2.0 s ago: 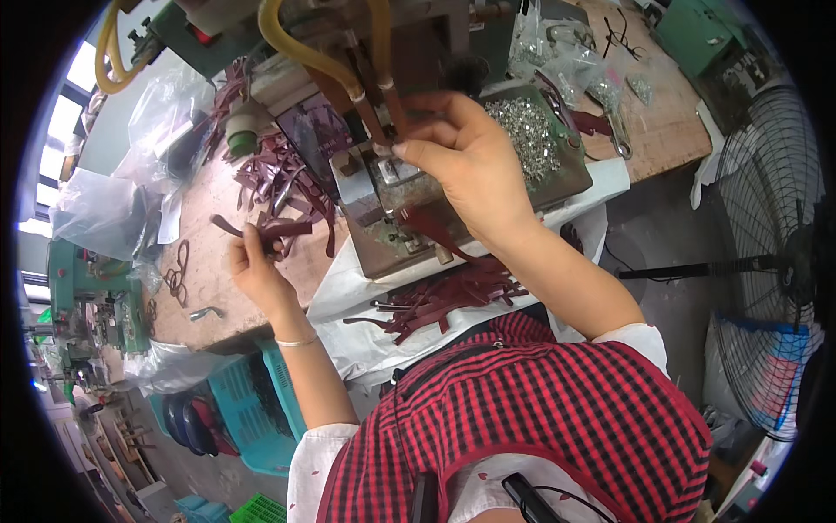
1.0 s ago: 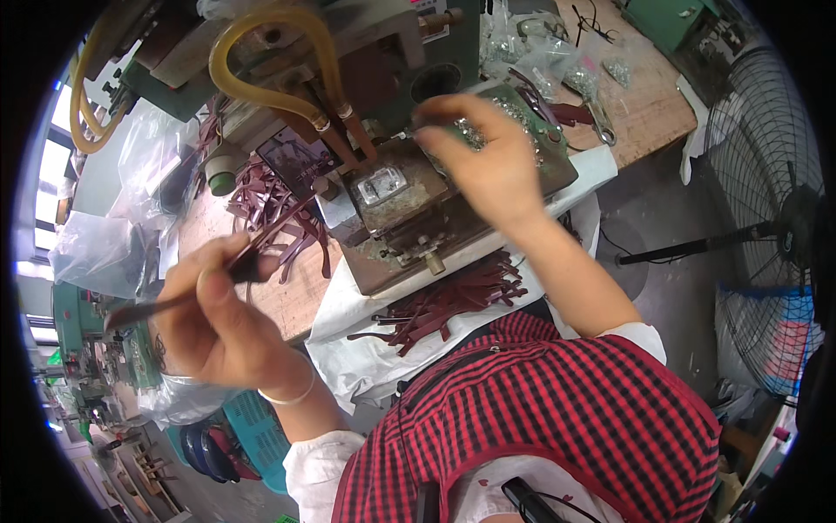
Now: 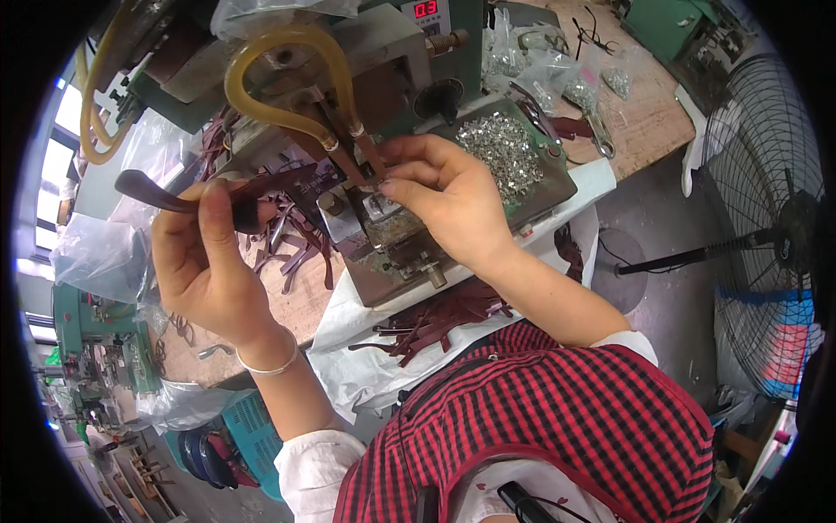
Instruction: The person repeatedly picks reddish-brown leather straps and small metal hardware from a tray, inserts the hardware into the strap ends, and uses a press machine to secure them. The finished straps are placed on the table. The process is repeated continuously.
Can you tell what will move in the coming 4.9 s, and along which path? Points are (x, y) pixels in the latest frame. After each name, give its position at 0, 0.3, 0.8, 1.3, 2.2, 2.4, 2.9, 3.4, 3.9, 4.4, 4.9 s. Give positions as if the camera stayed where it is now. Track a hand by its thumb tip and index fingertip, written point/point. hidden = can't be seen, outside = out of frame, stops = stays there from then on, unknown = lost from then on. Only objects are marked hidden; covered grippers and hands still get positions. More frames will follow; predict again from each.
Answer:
reddish-brown strap: (219, 201) (231, 198) (410, 248) (415, 256) (421, 260) (421, 260) (421, 260) hidden hidden hidden hidden
reddish-brown strap: hidden hidden hidden hidden (240, 262) (264, 266) (272, 259) (412, 262) stops
left hand: (212, 192)/(210, 188) (207, 196)/(215, 194) (414, 255)/(414, 246) (420, 263)/(416, 257) (233, 284)/(228, 284) (279, 261)/(269, 259) (280, 254)/(280, 261) (418, 259)/(419, 251) (408, 261)/(414, 251) (277, 311)/(270, 299) (284, 242)/(285, 228)
right hand: (387, 189)/(383, 155) (381, 179)/(380, 144) (421, 166)/(421, 156) (458, 159)/(462, 148) (507, 145)/(505, 137) (518, 156)/(518, 148) (402, 184)/(404, 153) (412, 197)/(400, 136) (447, 188)/(441, 182) (453, 169)/(447, 161) (453, 178)/(446, 170)

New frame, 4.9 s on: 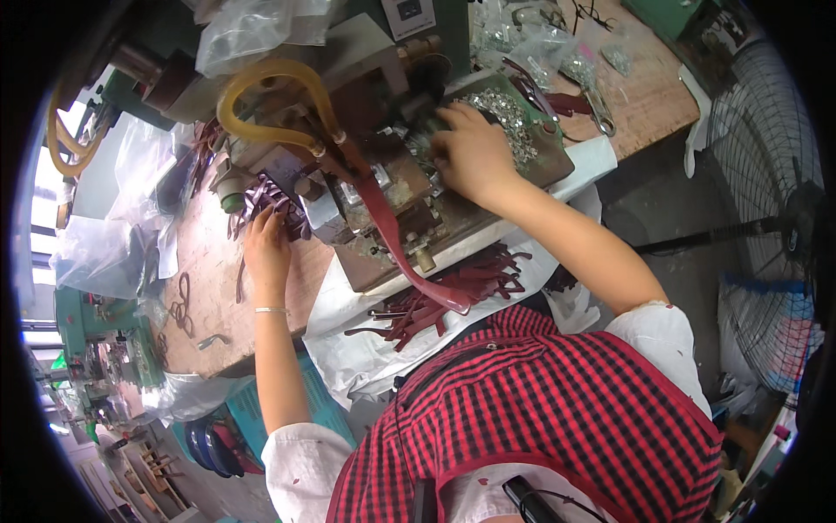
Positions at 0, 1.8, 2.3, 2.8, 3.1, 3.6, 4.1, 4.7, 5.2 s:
reddish-brown strap: hidden hidden hidden (271, 246) (216, 266) (400, 237) (397, 245) stops
left hand: (278, 227)/(279, 213) (391, 489)/(388, 502) (281, 229)/(267, 229) (265, 245)/(272, 233) (204, 267)/(220, 256) (415, 227)/(408, 229) (334, 304)/(325, 301) (269, 252)/(268, 248) (265, 286)/(265, 270)
right hand: (447, 157)/(440, 149) (498, 115)/(498, 109) (469, 124)/(468, 114) (396, 154)/(393, 129) (368, 163)/(369, 123) (500, 146)/(500, 131) (487, 136)/(487, 123) (509, 124)/(509, 114) (389, 155)/(385, 130)

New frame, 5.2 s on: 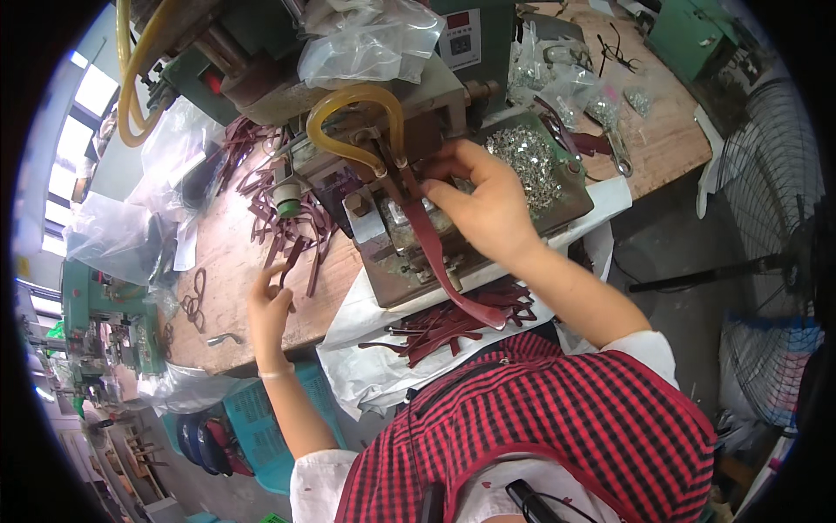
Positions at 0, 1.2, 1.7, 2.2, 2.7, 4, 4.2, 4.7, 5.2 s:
reddish-brown strap: (285, 271) (442, 264) (443, 266) (443, 266) (443, 266) hidden hidden hidden hidden
reddish-brown strap: hidden hidden hidden hidden (243, 262) (440, 267) stops
reddish-brown strap: hidden hidden hidden hidden hidden (269, 265) (274, 249) (276, 264) (242, 206)
left hand: (286, 292)/(288, 277) (456, 298)/(446, 280) (310, 271)/(304, 273) (266, 230)/(265, 227) (249, 250)/(261, 229) (325, 250)/(316, 246) (281, 258)/(276, 246) (296, 258)/(295, 265) (249, 204)/(253, 201)
right hand: (431, 182)/(428, 158) (502, 158)/(501, 144) (516, 149)/(517, 137) (515, 164)/(512, 155) (422, 186)/(422, 153) (526, 159)/(524, 150) (526, 162)/(523, 150) (495, 185)/(490, 170) (410, 194)/(409, 155)

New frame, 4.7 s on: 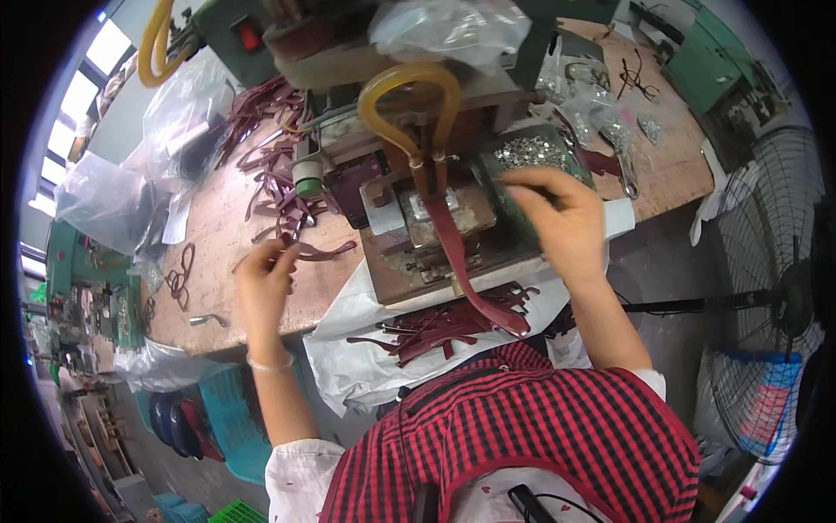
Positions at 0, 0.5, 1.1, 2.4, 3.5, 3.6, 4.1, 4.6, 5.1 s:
reddish-brown strap: (269, 251) (249, 184) (444, 260) (463, 266) hidden hidden hidden hidden hidden
left hand: (293, 247)/(291, 254) (261, 181)/(265, 178) (461, 261)/(457, 260) (307, 196)/(311, 182) (474, 275)/(466, 268) (468, 272)/(461, 267) (310, 305)/(308, 296) (301, 233)/(300, 215) (294, 226)/(292, 233)
right hand: (511, 192)/(507, 176) (430, 191)/(431, 150) (538, 180)/(543, 172) (527, 186)/(527, 182) (535, 193)/(539, 177) (531, 189)/(536, 177) (543, 175)/(544, 168) (538, 179)/(543, 174) (455, 182)/(455, 163)

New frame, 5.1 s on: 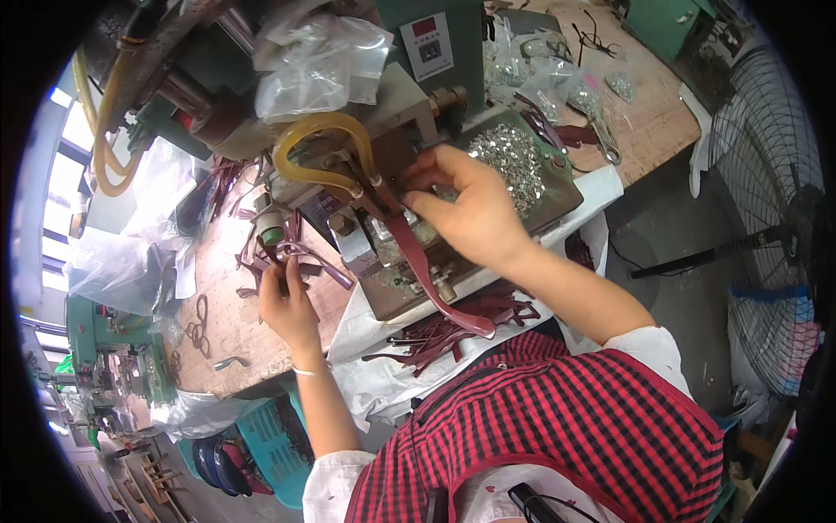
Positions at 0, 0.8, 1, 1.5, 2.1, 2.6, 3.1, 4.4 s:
reddish-brown strap: (283, 267) (426, 271) (419, 274) (429, 277) (429, 277) (429, 277) hidden hidden
reddish-brown strap: hidden hidden hidden hidden hidden (294, 277) (431, 270) (442, 273)
left hand: (288, 262)/(288, 268) (436, 270)/(435, 268) (432, 272)/(429, 270) (291, 284)/(287, 283) (322, 300)/(316, 301) (289, 279)/(287, 277) (438, 285)/(430, 282) (300, 261)/(292, 264)
right hand: (416, 195)/(413, 176) (503, 177)/(503, 157) (496, 178)/(498, 166) (506, 160)/(506, 152) (555, 184)/(552, 173) (408, 200)/(406, 173) (469, 189)/(461, 167) (543, 183)/(539, 172)

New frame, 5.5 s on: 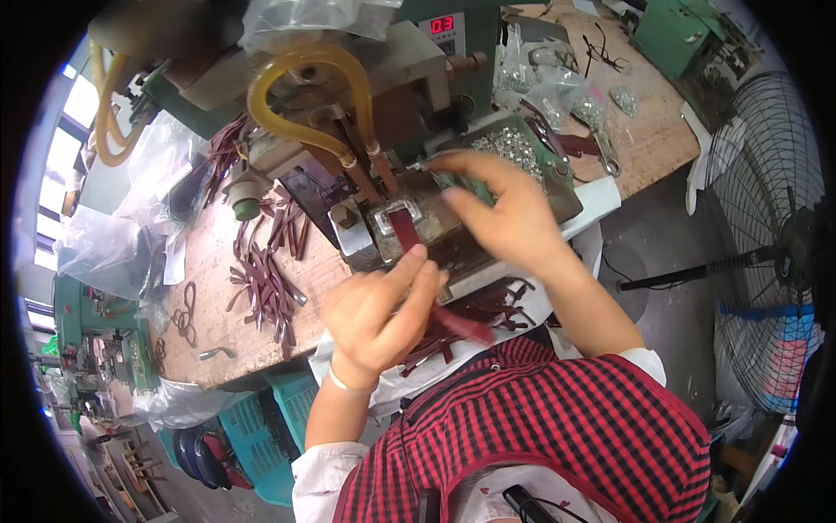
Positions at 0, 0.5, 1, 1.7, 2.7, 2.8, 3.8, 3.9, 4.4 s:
reddish-brown strap: hidden hidden hidden (285, 265) (432, 271) stops
bunch of reddish-brown straps: hidden hidden hidden hidden hidden hidden (299, 166) (303, 204) (254, 231)
left hand: (429, 276)/(426, 268) (430, 269)/(431, 264) (287, 221)/(282, 205) (282, 256)/(288, 268) (446, 275)/(442, 273) (445, 275)/(442, 272) (316, 179)/(308, 185) (303, 198)/(291, 205) (281, 243)/(284, 241)
right hand: (458, 200)/(447, 166) (471, 157)/(473, 147) (512, 148)/(513, 151) (462, 191)/(462, 176) (510, 182)/(512, 169) (510, 184)/(512, 171) (542, 176)/(541, 170) (566, 192)/(564, 185) (413, 196)/(415, 172)

